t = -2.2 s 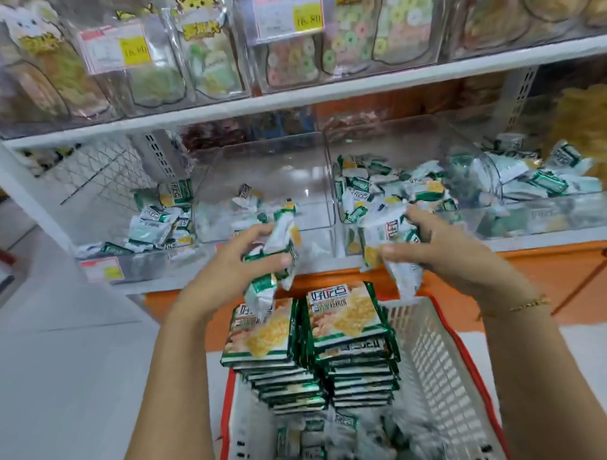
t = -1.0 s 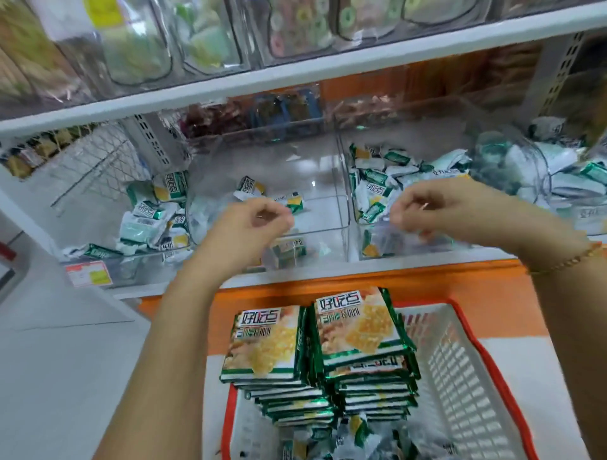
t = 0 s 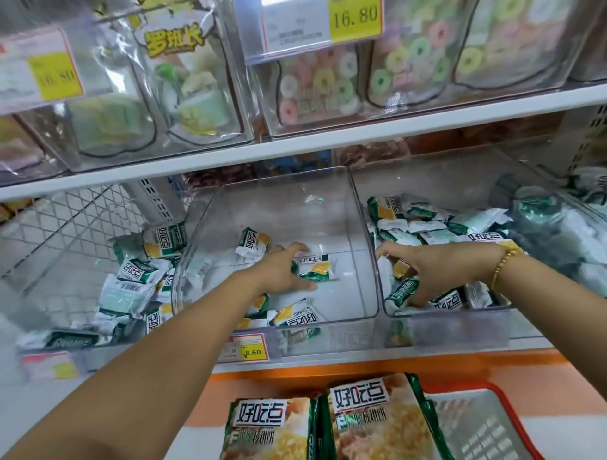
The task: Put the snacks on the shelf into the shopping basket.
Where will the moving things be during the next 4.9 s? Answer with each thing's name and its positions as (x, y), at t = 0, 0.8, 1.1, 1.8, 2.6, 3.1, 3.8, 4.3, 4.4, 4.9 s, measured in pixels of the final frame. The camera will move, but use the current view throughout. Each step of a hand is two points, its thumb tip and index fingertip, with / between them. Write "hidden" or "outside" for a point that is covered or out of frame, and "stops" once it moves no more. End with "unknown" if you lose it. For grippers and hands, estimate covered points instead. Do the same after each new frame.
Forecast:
bunch of green-white snack packets: (312, 267) (307, 316) outside outside hidden hidden hidden hidden hidden hidden
bunch of green-white snack packets: (398, 283) (430, 248) outside outside hidden hidden hidden hidden hidden hidden
bunch of green-white snack packets: hidden hidden hidden hidden (430, 216) (425, 220) (437, 234) (428, 233) (428, 232) (485, 444)
bunch of green-white snack packets: hidden hidden hidden hidden (480, 237) (468, 236) (571, 253) outside outside (568, 403)
left hand: (317, 287)/(307, 251) (332, 337)/(307, 296) outside outside (434, 246)/(432, 185) (420, 248)/(426, 200) (423, 251)/(418, 218) (426, 243)/(414, 218) (430, 243)/(414, 217) (481, 452)/(444, 428)
right hand: (409, 303)/(374, 267) (432, 262)/(436, 214) outside/(494, 392) outside (467, 279)/(475, 204) (466, 274)/(443, 207) (557, 289)/(539, 214) outside outside (549, 445)/(550, 358)

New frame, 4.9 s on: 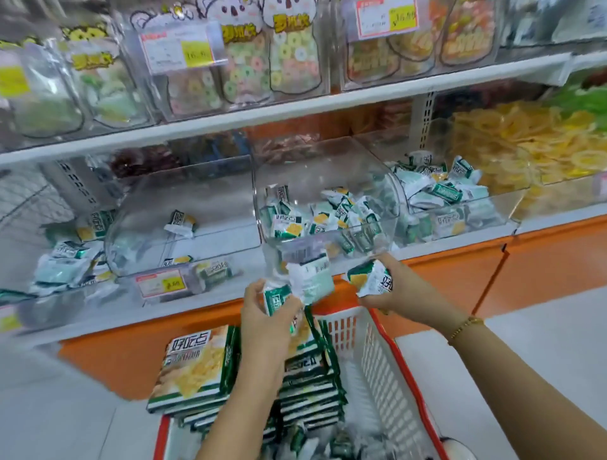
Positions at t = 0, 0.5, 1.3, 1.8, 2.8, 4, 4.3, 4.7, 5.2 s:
bunch of green-white snack packets: (299, 285) (345, 448) hidden hidden hidden hidden hidden hidden hidden
bunch of green-white snack packets: (370, 278) (353, 371) hidden hidden hidden hidden hidden hidden hidden
bunch of green-white snack packets: (288, 226) (288, 226) (288, 226) (313, 237) (330, 228) (365, 450) (383, 409) hidden hidden
bunch of green-white snack packets: hidden hidden hidden (363, 199) (357, 204) (349, 362) (354, 367) hidden hidden
left hand: (300, 292)/(275, 277) (355, 437)/(351, 438) (369, 279)/(366, 293) (345, 223)/(316, 205) (345, 220)/(326, 224) (362, 435)/(370, 439) (370, 393)/(390, 396) (368, 275)/(380, 292) (338, 238)/(321, 211)
right hand: (356, 300)/(366, 258) (343, 391)/(360, 359) (367, 215)/(384, 225) (366, 188)/(367, 181) (358, 213)/(354, 195) (347, 367)/(354, 350) (352, 345)/(355, 347) (354, 226)/(374, 238) (350, 209)/(351, 189)

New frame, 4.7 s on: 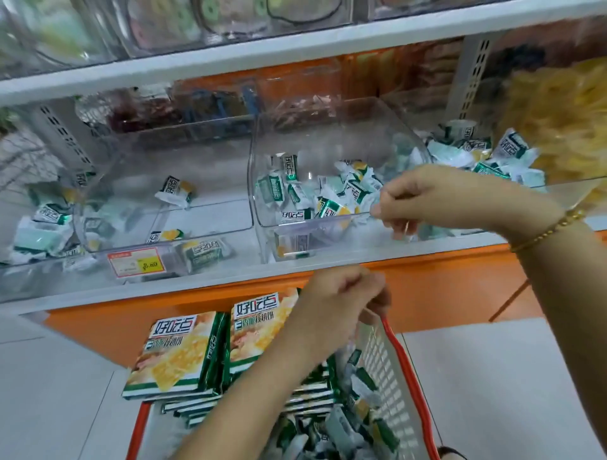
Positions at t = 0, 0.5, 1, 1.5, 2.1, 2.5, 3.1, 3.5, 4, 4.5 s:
bunch of green-white snack packets: (330, 209) (341, 205) (334, 200) (327, 256) (373, 416) hidden hidden hidden hidden hidden
bunch of green-white snack packets: (360, 193) (355, 184) (353, 186) (352, 176) (352, 372) hidden hidden hidden hidden hidden
bunch of green-white snack packets: hidden hidden hidden (300, 202) (300, 202) (300, 202) (297, 190) (308, 209) (310, 202) (320, 203)
bunch of green-white snack packets: hidden hidden hidden hidden (343, 192) (343, 192) (332, 187) (334, 197) (340, 202) (366, 174)
left hand: (379, 278)/(393, 303) (349, 220)/(333, 186) (342, 220)/(323, 190) (358, 254)/(334, 227) (374, 413)/(368, 412) (363, 292)/(372, 309) (331, 223)/(304, 176) (324, 226)/(313, 189) (313, 225)/(315, 188) (365, 248)/(345, 170)
right hand: (369, 212)/(392, 229) (367, 187)/(371, 162) (348, 207)/(358, 178) (342, 178)/(353, 151) (349, 351)/(355, 337) (358, 252)/(381, 273) (341, 205)/(329, 167) (342, 216)/(332, 182) (347, 222)/(337, 191) (367, 207)/(344, 168)

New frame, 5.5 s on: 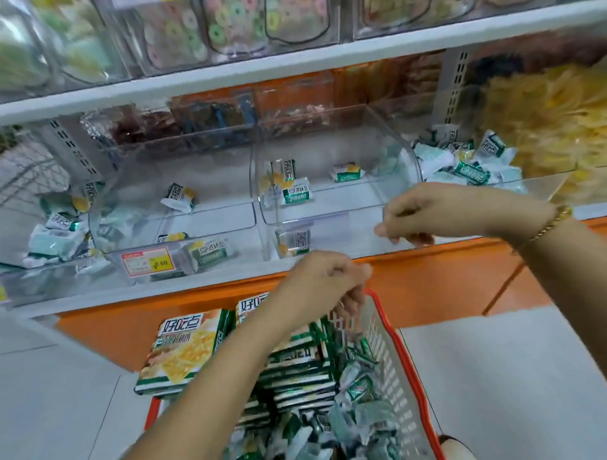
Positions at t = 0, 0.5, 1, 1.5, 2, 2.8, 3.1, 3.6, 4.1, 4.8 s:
bunch of green-white snack packets: (290, 187) (294, 196) (298, 212) (299, 224) (290, 181) (237, 184) (243, 205) (302, 310) (338, 423) hidden
bunch of green-white snack packets: (347, 173) (342, 176) (350, 199) (357, 221) (336, 221) (293, 224) (293, 223) (357, 212) (357, 353) hidden
left hand: (368, 268)/(364, 294) (308, 195)/(311, 159) (302, 210)/(298, 188) (300, 224)/(301, 206) (297, 185)/(295, 168) (238, 188)/(236, 161) (241, 208)/(238, 178) (313, 328)/(310, 292) (353, 438)/(336, 430) (445, 134)/(450, 115)
right hand: (373, 231)/(398, 245) (345, 190)/(342, 155) (344, 188)/(336, 168) (352, 214)/(354, 204) (327, 212)/(331, 211) (283, 228)/(273, 204) (286, 232)/(278, 207) (329, 212)/(352, 194) (359, 374)/(362, 355) (461, 184)/(480, 147)

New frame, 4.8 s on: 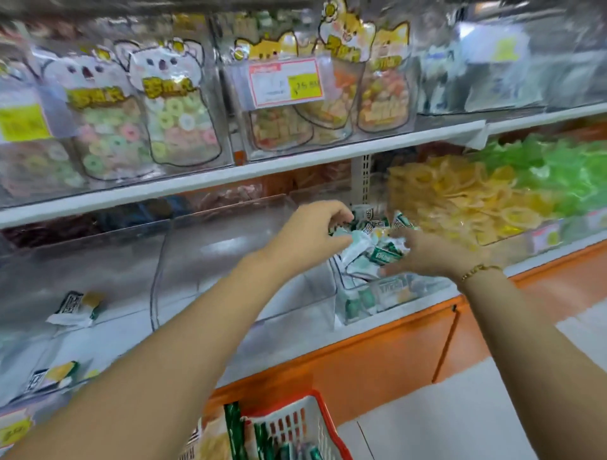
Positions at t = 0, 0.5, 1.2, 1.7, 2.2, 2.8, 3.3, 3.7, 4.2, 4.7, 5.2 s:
bunch of green-white snack packets: (355, 248) (356, 258) (347, 215) outside outside hidden hidden hidden hidden hidden hidden
bunch of green-white snack packets: (385, 254) (373, 254) (400, 221) outside outside hidden hidden hidden hidden hidden hidden
bunch of green-white snack packets: (51, 377) (51, 377) (51, 377) (51, 377) (51, 377) (51, 377) (54, 387) (31, 385) outside outside outside
green-white snack packet: (103, 372) (103, 372) (103, 372) (103, 372) (103, 372) (103, 372) (123, 355) (79, 304) (73, 302) (65, 299) outside
green-white-yellow snack packet: (75, 309) (75, 309) (75, 309) (75, 309) (75, 309) (75, 309) (75, 309) (77, 310) (76, 311) (74, 313) outside
left hand: (351, 234)/(353, 216) (340, 276)/(360, 238) (352, 245)/(356, 196) outside outside (16, 383)/(32, 344) (58, 400)/(87, 368) (50, 397)/(64, 370) outside outside outside
right hand: (377, 274)/(389, 234) (362, 273)/(368, 237) (389, 225)/(405, 198) outside/(271, 436) outside (60, 364)/(71, 345) (124, 366)/(141, 335) (68, 312)/(86, 308) (69, 327)/(86, 310) (33, 337)/(73, 297) outside

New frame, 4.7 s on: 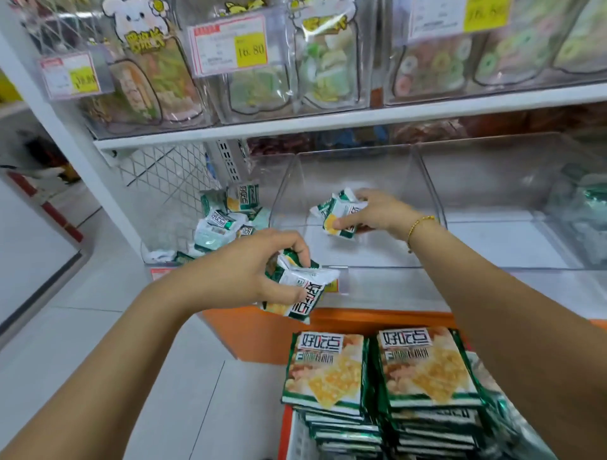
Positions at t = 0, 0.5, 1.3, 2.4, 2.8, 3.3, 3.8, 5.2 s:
bunch of green-white snack packets: (298, 287) outside hidden hidden hidden hidden hidden hidden
green-white snack packet: (349, 202) (442, 436) hidden hidden hidden hidden hidden hidden
green-white-yellow snack packet: (337, 215) outside hidden hidden hidden hidden hidden hidden
bunch of green-white snack packets: (216, 230) (216, 230) (216, 230) (209, 225) (221, 240) (226, 246) (185, 242) hidden
bunch of green-white snack packets: hidden hidden (249, 286) (235, 249) (255, 229) (255, 235) (218, 217) hidden
left hand: (312, 295)/(311, 267) outside (340, 343)/(314, 360) (221, 225)/(204, 230) (230, 248)/(209, 221) (229, 257)/(214, 230) (197, 255)/(180, 220) (259, 284)/(251, 298)
right hand: (330, 226)/(342, 202) outside/(437, 413) (396, 358)/(415, 371) (241, 264)/(250, 243) (260, 234)/(267, 208) (263, 248)/(261, 219) (224, 234)/(246, 201) (300, 285)/(312, 299)

